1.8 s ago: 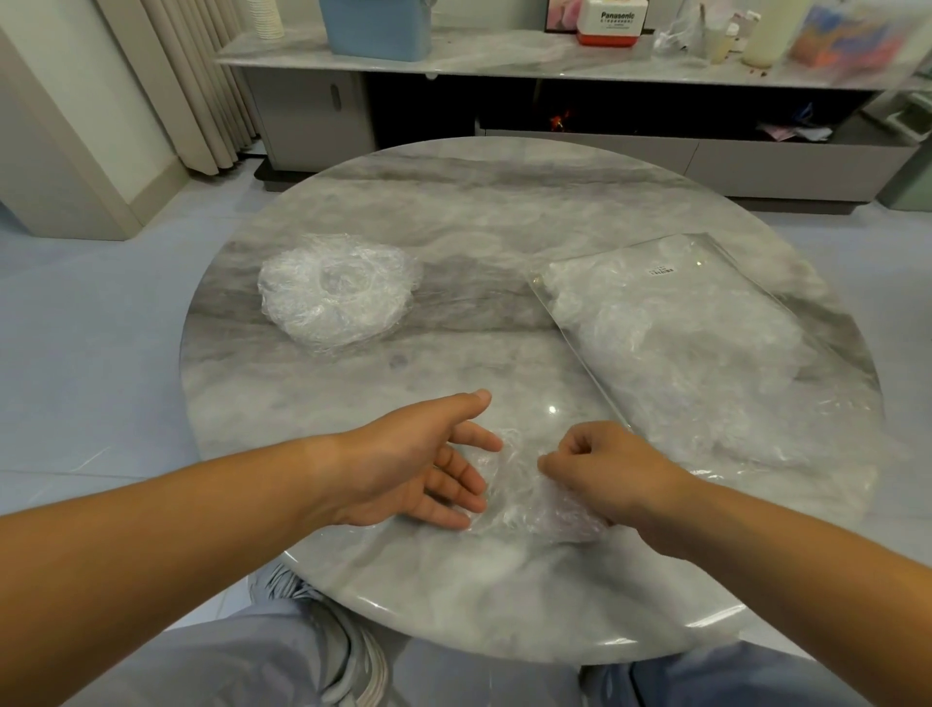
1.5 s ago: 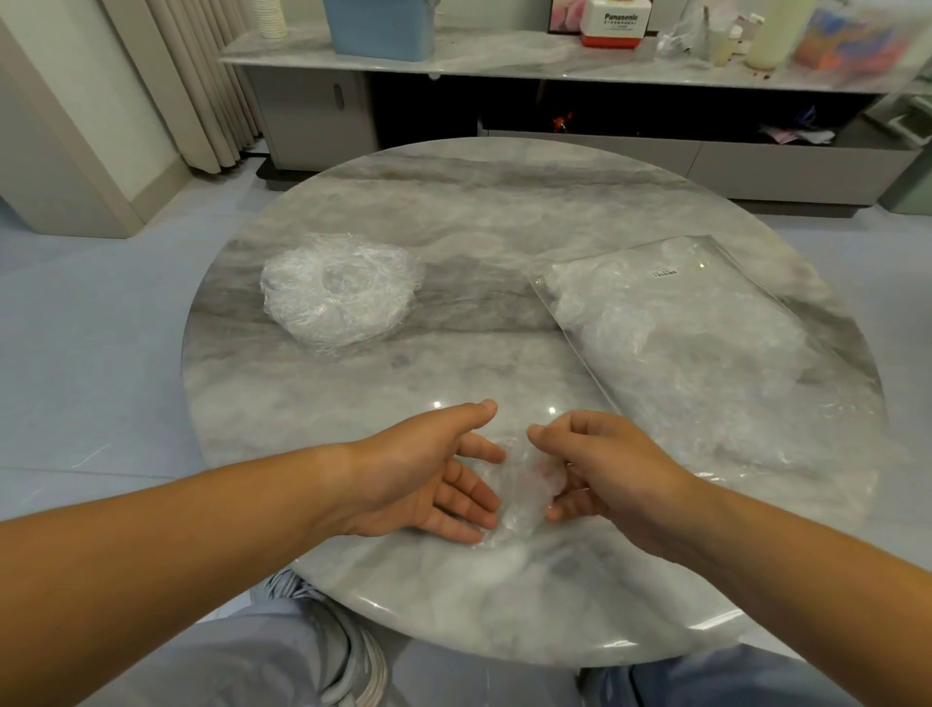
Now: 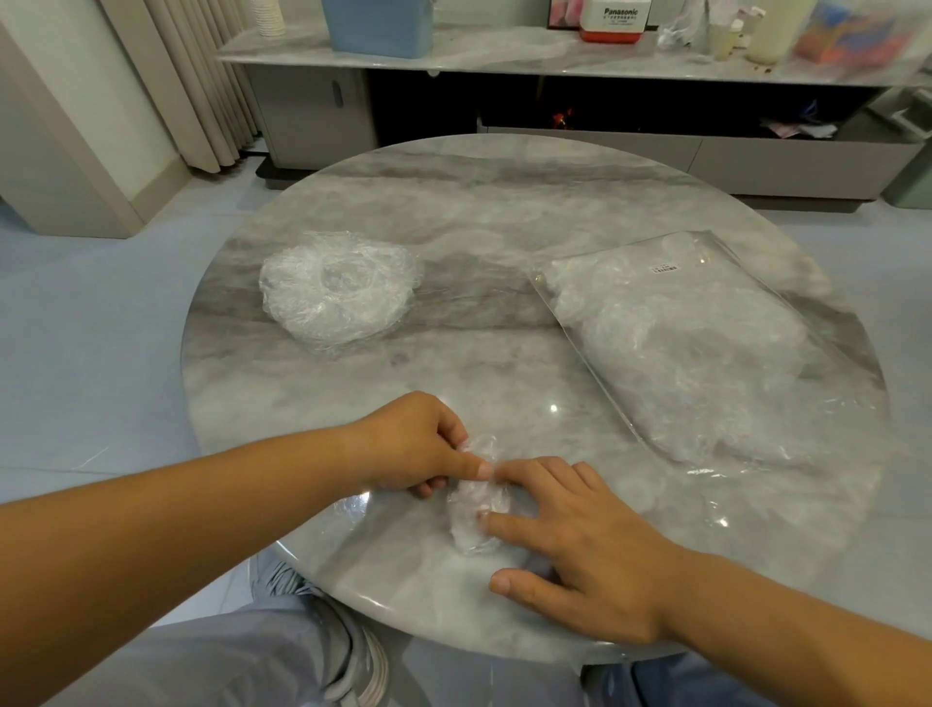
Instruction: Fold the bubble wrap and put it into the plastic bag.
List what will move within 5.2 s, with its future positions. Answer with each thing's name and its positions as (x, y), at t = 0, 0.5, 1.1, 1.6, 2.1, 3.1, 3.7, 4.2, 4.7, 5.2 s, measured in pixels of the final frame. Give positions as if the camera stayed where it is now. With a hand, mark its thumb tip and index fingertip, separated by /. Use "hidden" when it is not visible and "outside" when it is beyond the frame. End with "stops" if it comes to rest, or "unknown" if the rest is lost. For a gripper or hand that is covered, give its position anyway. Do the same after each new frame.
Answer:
clear plastic shower cap: (476, 500) (547, 439) (796, 399) (795, 463) (792, 378) (771, 361) (750, 335) (766, 349) (777, 361) (747, 355)
large clear plastic bag: (695, 350) (695, 350) (695, 350) (733, 333) (719, 328) (702, 331) (697, 334) (704, 329) (696, 328) (689, 327)
left hand: (493, 472)/(466, 462) (536, 411)/(517, 416) (745, 381)/(685, 354) (768, 389)/(745, 377) (758, 391)/(750, 400) (767, 373)/(756, 334) (762, 379)/(782, 370) (772, 387)/(793, 383) (764, 389)/(774, 357) (762, 406)/(764, 367)
right hand: (493, 577)/(473, 527) (530, 437)/(532, 444) (775, 379)/(804, 334) (785, 454)/(803, 453) (916, 336)/(792, 345) (918, 303)/(768, 320) (895, 275)/(732, 303) (907, 286)/(743, 304) (880, 320)/(776, 332) (882, 319)/(745, 343)

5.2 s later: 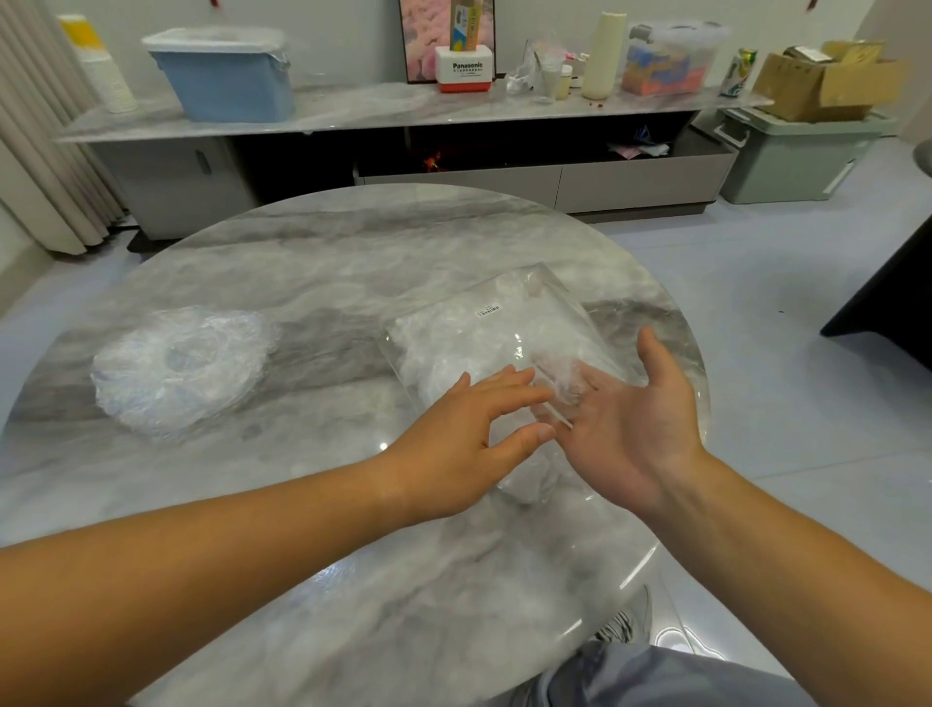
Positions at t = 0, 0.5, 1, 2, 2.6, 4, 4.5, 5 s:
clear plastic shower cap: hidden hidden (151, 357) (284, 490) (296, 496) (307, 500) (315, 494) (325, 503)
left hand: (550, 425)/(559, 385) (518, 424)/(519, 369) (252, 397)/(248, 381) (308, 604)/(338, 553) (300, 600)/(303, 589) (299, 496)/(285, 509) (320, 514)/(335, 451) (280, 470)/(286, 450)
right hand: (640, 328)/(561, 361) (630, 381)/(610, 406) (345, 404)/(343, 436) (349, 521)/(351, 454) (335, 627)/(341, 570) (325, 549)/(320, 533) (348, 499)/(335, 504) (365, 454)/(362, 466)

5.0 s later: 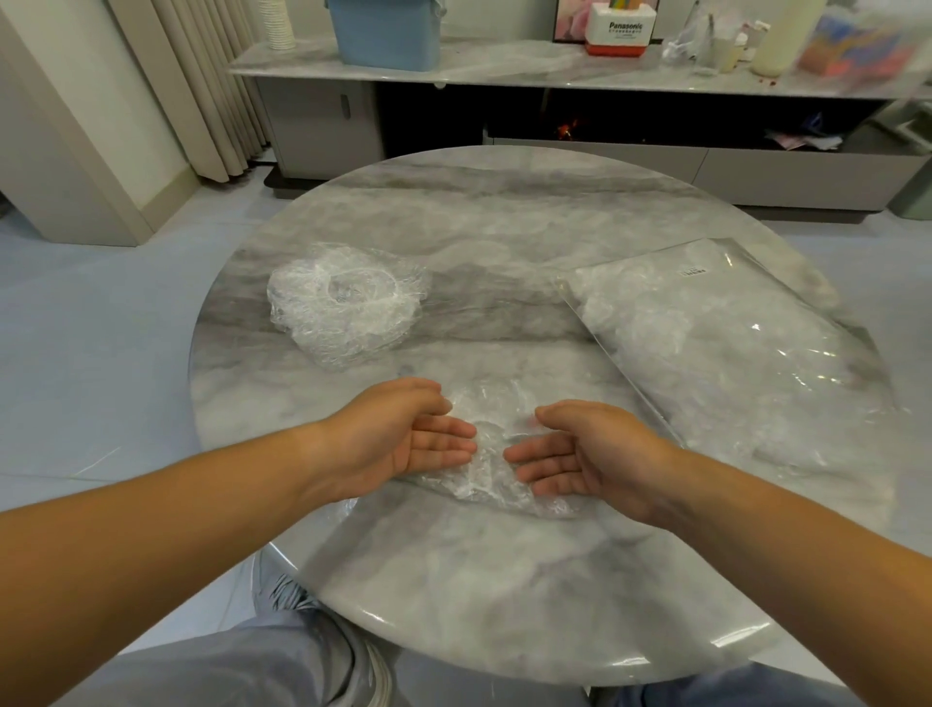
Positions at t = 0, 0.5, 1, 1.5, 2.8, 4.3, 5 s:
clear plastic shower cap: (492, 452) (477, 472) (485, 468) (460, 480) (537, 475) (603, 431) (863, 452)
large clear plastic bag: (717, 359) (717, 359) (717, 359) (717, 359) (717, 359) (717, 359) (779, 347)
left hand: (451, 411)/(449, 393) (467, 431)/(456, 456) (489, 472)/(447, 427) (457, 470)/(415, 456) (486, 418)/(501, 453) (583, 422)/(561, 412) (802, 409)/(794, 414)
right hand: (532, 413)/(522, 425) (520, 470)/(517, 487) (525, 469)/(526, 453) (496, 544)/(496, 520) (524, 440)/(554, 448) (629, 422)/(621, 417) (874, 442)/(856, 448)

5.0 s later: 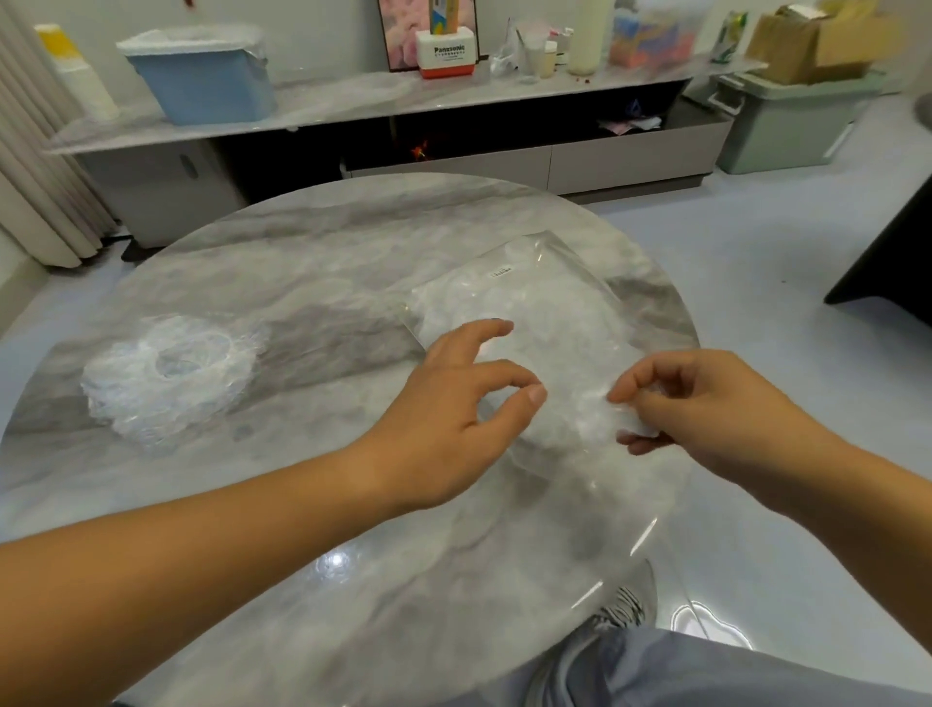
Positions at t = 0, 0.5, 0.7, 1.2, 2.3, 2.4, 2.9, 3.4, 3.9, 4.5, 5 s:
clear plastic shower cap: (604, 414) (571, 379) (544, 352) hidden hidden hidden hidden hidden hidden hidden hidden
clear plastic shower cap: hidden hidden hidden hidden (166, 363) (166, 363) (176, 383) (166, 380) (304, 485) (318, 483) (340, 497)
large clear plastic bag: (532, 335) (525, 331) (522, 334) (494, 333) (484, 345) stops
left hand: (541, 391)/(552, 393) (554, 442)/(551, 360) (552, 448)/(548, 366) (528, 430)/(532, 361) (210, 410)/(216, 406) (207, 426)/(214, 444) (186, 432)/(189, 405) (170, 416)/(191, 376) (306, 643)/(329, 599) (307, 553)/(306, 517) (315, 510)/(290, 492)
right hand: (633, 398)/(611, 409) (655, 331)/(576, 365) (655, 298)/(548, 338) (601, 277)/(526, 313) (354, 436)/(358, 404) (357, 422)/(370, 387) (364, 415)/(371, 414) (341, 437)/(347, 433) (356, 573)/(357, 520) (341, 525)/(356, 529) (355, 504)/(367, 468)

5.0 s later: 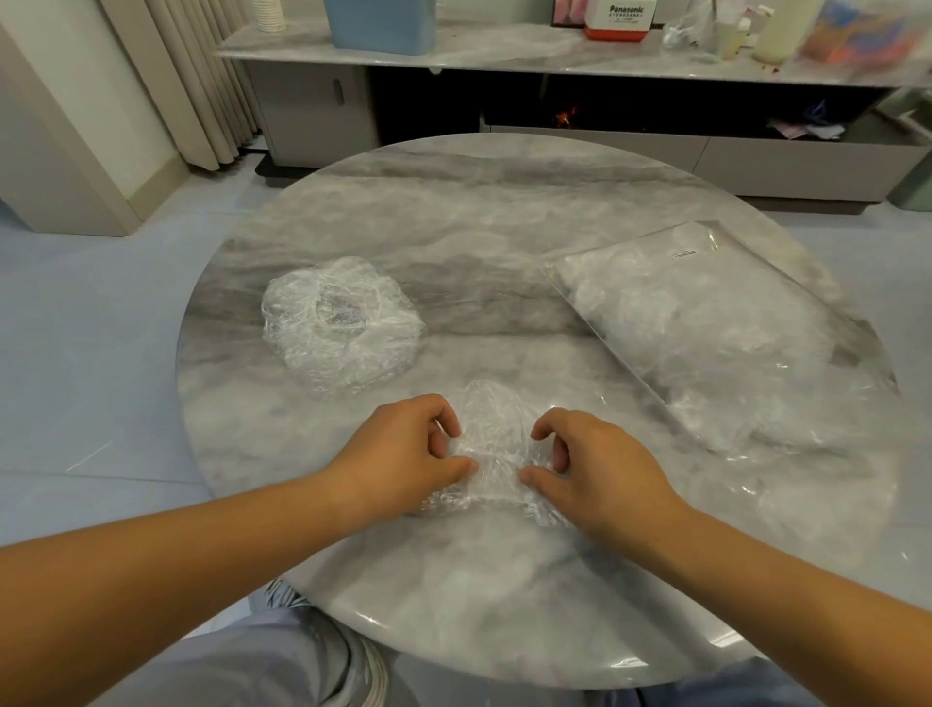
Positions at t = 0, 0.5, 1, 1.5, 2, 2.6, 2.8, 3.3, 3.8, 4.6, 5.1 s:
clear plastic shower cap: (492, 455) (498, 463) (505, 488) (491, 494) (490, 482) (462, 480) (470, 482) (519, 507) (560, 526) (496, 505) (503, 500)
left hand: (477, 461)/(456, 438) (481, 482)/(444, 359) (470, 455)/(464, 436) (490, 477)/(475, 471) (480, 454)/(440, 404) (462, 461)/(430, 451) (459, 473)/(438, 456) (484, 426)/(494, 468) (500, 423)/(512, 469) (525, 463)/(497, 433) (505, 490)/(485, 464)
right hand: (517, 467)/(528, 434) (516, 415)/(538, 377) (535, 403)/(533, 435) (515, 506)/(508, 492) (514, 560)/(520, 492) (483, 590)/(476, 527) (485, 588)/(473, 533) (537, 547)/(520, 510) (539, 485)/(597, 509) (517, 534)/(491, 519) (512, 574)/(485, 530)

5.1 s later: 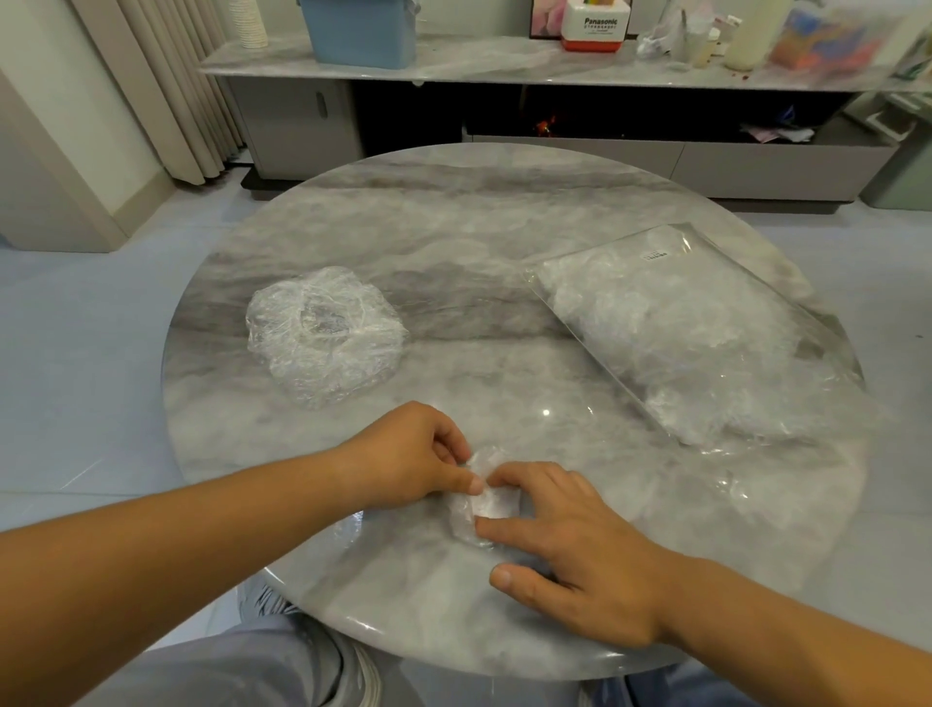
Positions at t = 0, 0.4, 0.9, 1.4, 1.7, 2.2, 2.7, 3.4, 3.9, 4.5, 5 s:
clear plastic shower cap: (485, 499) (509, 455) (648, 404) (842, 425) (808, 401) (819, 357) (737, 346) hidden hidden hidden hidden
large clear plastic bag: (687, 335) (687, 335) (687, 335) (687, 335) (698, 320) (686, 335) (666, 356) (665, 347) (673, 353) stops
left hand: (486, 489)/(467, 465) (501, 449)/(478, 444) (639, 407)/(605, 419) (795, 428)/(765, 358) (798, 437)/(769, 343) (800, 475)/(801, 361) (777, 507)/(779, 409) (738, 498)/(753, 405) (707, 449)/(701, 347) (361, 398)/(348, 406) (343, 365)/(344, 342)
right hand: (492, 569)/(467, 528) (541, 478)/(515, 455) (654, 393)/(645, 402) (835, 426)/(867, 435) (796, 398)/(804, 403) (910, 322)/(806, 320) (929, 280)/(738, 298) (892, 322)/(770, 346) (871, 310)/(796, 358) (506, 387)/(514, 375) (516, 390)/(514, 395)

